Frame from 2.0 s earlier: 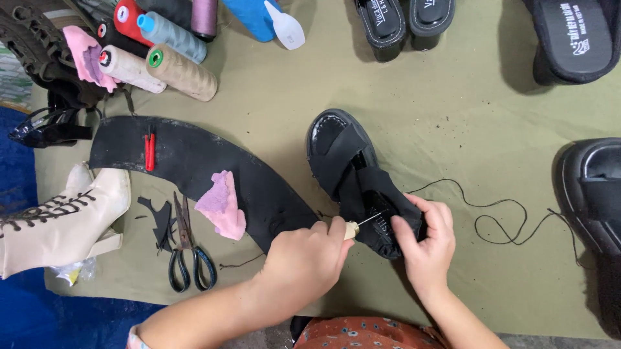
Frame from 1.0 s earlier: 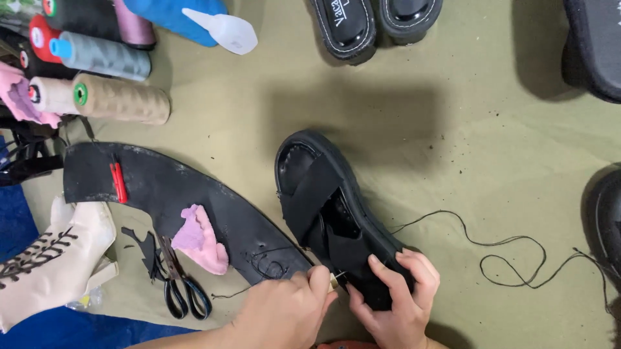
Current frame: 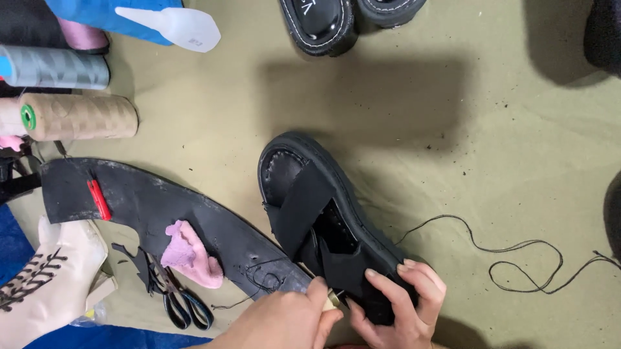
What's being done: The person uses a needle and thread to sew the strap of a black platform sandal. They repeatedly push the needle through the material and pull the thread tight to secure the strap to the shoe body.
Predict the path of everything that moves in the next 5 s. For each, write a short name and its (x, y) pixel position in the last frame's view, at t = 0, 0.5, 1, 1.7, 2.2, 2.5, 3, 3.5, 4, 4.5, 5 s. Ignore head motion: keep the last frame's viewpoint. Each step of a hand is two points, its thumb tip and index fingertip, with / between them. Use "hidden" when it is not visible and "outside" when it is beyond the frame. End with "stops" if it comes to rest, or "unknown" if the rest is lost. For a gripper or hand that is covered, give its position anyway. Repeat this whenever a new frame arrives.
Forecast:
black platform sandal: (332, 228) (333, 227) (333, 226) (342, 220) (347, 218) (348, 218) (356, 212) (356, 230) (350, 218) (349, 210) (351, 208)
wooden-handled stitching awl: (332, 300) (333, 295) (334, 298) (340, 296) (343, 294) (344, 293) (351, 292) (344, 298) (345, 287) (351, 286) (355, 284)
left hand: (335, 313)/(317, 304) (337, 305)/(312, 295) (339, 312)/(317, 297) (347, 308)/(332, 294) (353, 305)/(337, 289) (353, 302)/(332, 283) (354, 295)/(333, 262) (354, 307)/(322, 305) (353, 296)/(323, 285) (360, 289)/(328, 276) (361, 293)/(338, 259)
right hand: (358, 290)/(371, 275) (353, 290)/(371, 274) (356, 293)/(370, 298) (362, 289)/(373, 297) (369, 289)/(374, 297) (366, 291)/(374, 296) (376, 289)/(378, 301) (359, 304)/(421, 288) (362, 294)/(414, 277) (362, 289)/(414, 272) (367, 288)/(418, 271)

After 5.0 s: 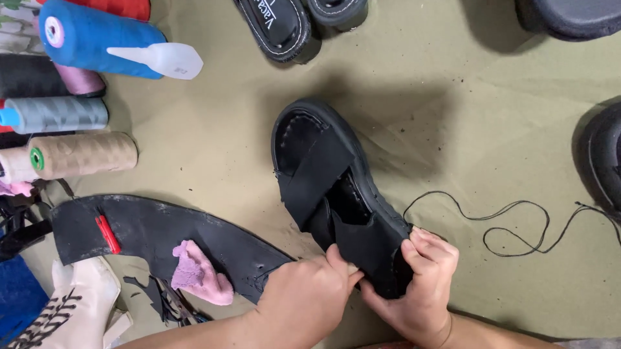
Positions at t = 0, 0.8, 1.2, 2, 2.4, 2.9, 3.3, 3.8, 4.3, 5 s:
black platform sandal: (338, 197) (343, 192) (325, 216) (317, 250) (310, 259) (314, 245) (320, 243) (320, 242) (318, 245) (320, 239)
wooden-handled stitching awl: (351, 269) (363, 264) (342, 281) (333, 292) (322, 307) (333, 295) (343, 285) (335, 294) stops
black sewing thread: (499, 212) (499, 212) (499, 212) (499, 212) (400, 203) (396, 192) (373, 229) (370, 216) (381, 236) (394, 244)
left hand: (358, 276)/(332, 247) (381, 271)/(361, 285) (344, 300)/(328, 299) (339, 300)/(319, 309) (325, 324)/(322, 299) (338, 303)/(320, 306) (343, 295)/(334, 299) (340, 301)/(322, 304) stops
right hand: (365, 273)/(407, 244) (374, 265)/(413, 245) (352, 288)/(394, 254) (445, 262)/(406, 245) (399, 223)/(407, 224) (386, 200)/(402, 225) (368, 226)/(360, 240) (379, 217)/(359, 216) (385, 259)/(372, 252) (393, 259)/(397, 264)

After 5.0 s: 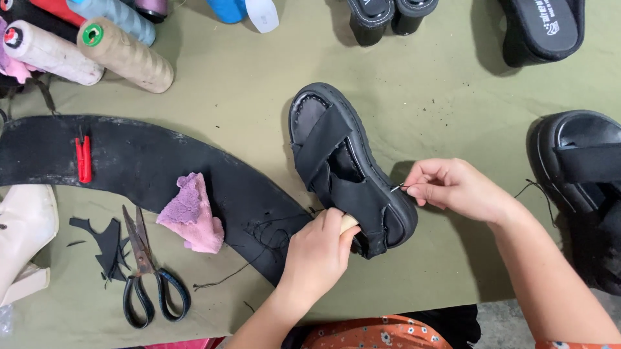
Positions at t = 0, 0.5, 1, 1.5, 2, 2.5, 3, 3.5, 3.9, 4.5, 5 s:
black platform sandal: (351, 170) (351, 171) (344, 187) (333, 183) (331, 186) (334, 186) (337, 185) (333, 190) (324, 193) (339, 179) (344, 180)
wooden-handled stitching awl: (348, 223) (349, 222) (338, 237) (342, 241) (346, 244) (341, 246) (339, 248) (335, 248) (331, 248) (327, 249) (325, 255)
black sewing thread: (406, 187) (471, 190) (484, 211) stops
left hand: (352, 228)/(337, 230) (352, 231)/(336, 229) (343, 243)/(329, 240) (359, 246)/(342, 240) (353, 253)/(342, 238) (352, 256)/(352, 252) (344, 254)/(357, 246) (336, 264)/(340, 246) (315, 259)/(310, 267) (325, 247)/(336, 255) (313, 259)/(334, 227)
right hand: (409, 192)/(410, 197) (419, 199)/(403, 185) (366, 281)/(396, 202) (365, 254)/(386, 204) (371, 252)/(391, 210) (363, 251)/(387, 206) (364, 249)/(388, 204) (364, 259)/(379, 219) (349, 257)/(370, 228) (356, 249)/(383, 209) (359, 248)/(405, 205)

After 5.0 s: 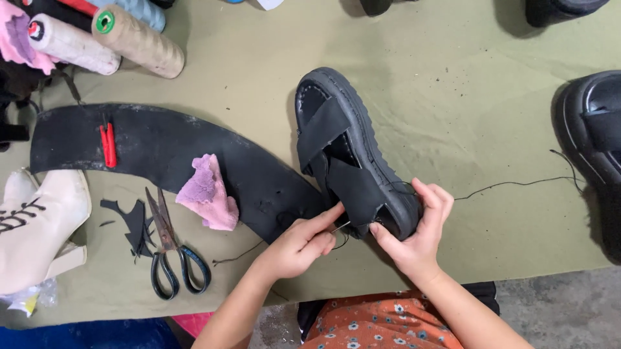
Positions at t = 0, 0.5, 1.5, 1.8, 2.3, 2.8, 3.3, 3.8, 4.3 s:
wooden-handled stitching awl: (335, 229) (332, 242) (353, 209) (368, 197) (363, 208) (354, 195) (363, 211) (364, 214) (334, 213)
black sewing thread: (500, 183) (491, 191) (510, 191) (520, 190) (511, 188) (508, 191) (514, 197) (510, 194) (470, 175)
left hand: (324, 234)/(343, 202) (315, 252)/(338, 222) (356, 211)/(357, 192) (379, 200)/(371, 185) (370, 207)/(366, 209) (365, 195)/(366, 193) (385, 203)/(383, 203) (368, 212)/(364, 215) (360, 206)/(366, 195)
right hand: (370, 223)/(417, 178) (377, 219)/(416, 179) (415, 185)/(408, 184) (415, 183)/(405, 180) (396, 186)/(392, 180) (392, 190)/(393, 182) (394, 202)/(400, 202) (385, 206)/(386, 201) (531, 190)/(524, 184)

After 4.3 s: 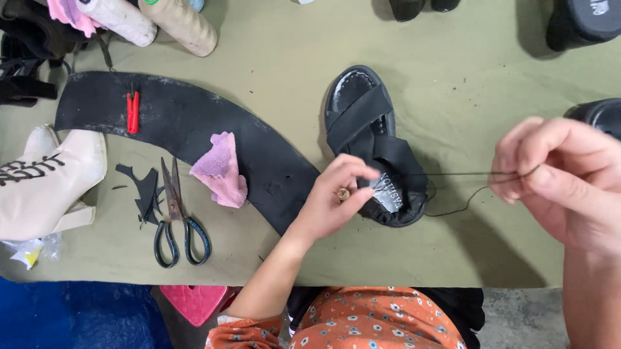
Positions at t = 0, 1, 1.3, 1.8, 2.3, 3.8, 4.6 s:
black platform sandal: (374, 146) (374, 146) (374, 146) (374, 146) (381, 148) (388, 155) (336, 167)
wooden-handled stitching awl: (343, 194) (267, 221) (342, 199) (364, 193) (362, 200) (365, 207) (316, 225)
black sewing thread: (475, 174) (510, 199) (450, 185) (443, 169) (478, 192) (472, 192) (464, 119)
left hand: (369, 191)/(377, 180) (287, 201)/(289, 183) (351, 205)/(344, 194) (384, 165)/(389, 188) (391, 175)/(398, 191) (390, 179)/(401, 190) (309, 191)/(318, 198)
right hand: (530, 177)/(525, 173) (432, 182)/(432, 178) (462, 190)/(463, 200) (445, 172)/(445, 172) (511, 213)/(555, 231) unknown

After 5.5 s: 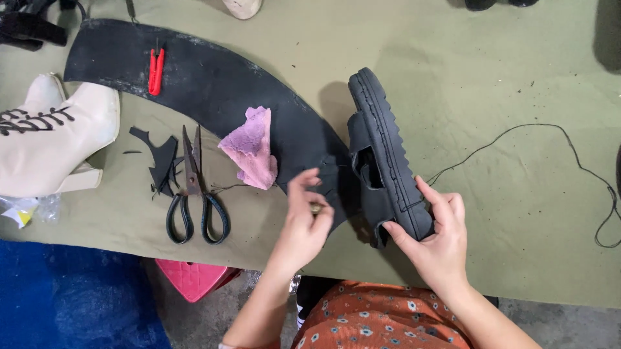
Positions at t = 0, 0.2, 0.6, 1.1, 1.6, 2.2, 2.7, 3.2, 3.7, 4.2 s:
black platform sandal: (386, 160) (387, 158) (386, 156) (387, 156) (389, 155) (392, 154) (399, 149) (375, 124) (395, 156) (400, 149)
wooden-handled stitching awl: (315, 207) (330, 222) (375, 205) (378, 202) (381, 199) (385, 197) (395, 191) (375, 163) (398, 199) (399, 196)
left hand: (330, 209)/(321, 175) (339, 225)/(346, 184) (354, 217)/(383, 193) (357, 213)/(383, 193) (357, 208)/(384, 191) (358, 198)/(387, 189) (373, 185)/(397, 184) (388, 193)/(384, 193) (373, 200)/(399, 194) (388, 198)/(403, 190)
right hand: (388, 225)/(420, 180) (388, 223)/(420, 179) (387, 225)/(419, 179) (390, 225)/(420, 180) (391, 226)/(421, 180) (392, 225)/(422, 181) (398, 222)/(428, 179) (402, 224)/(412, 210) (396, 226)/(425, 182) (402, 222)/(430, 180)

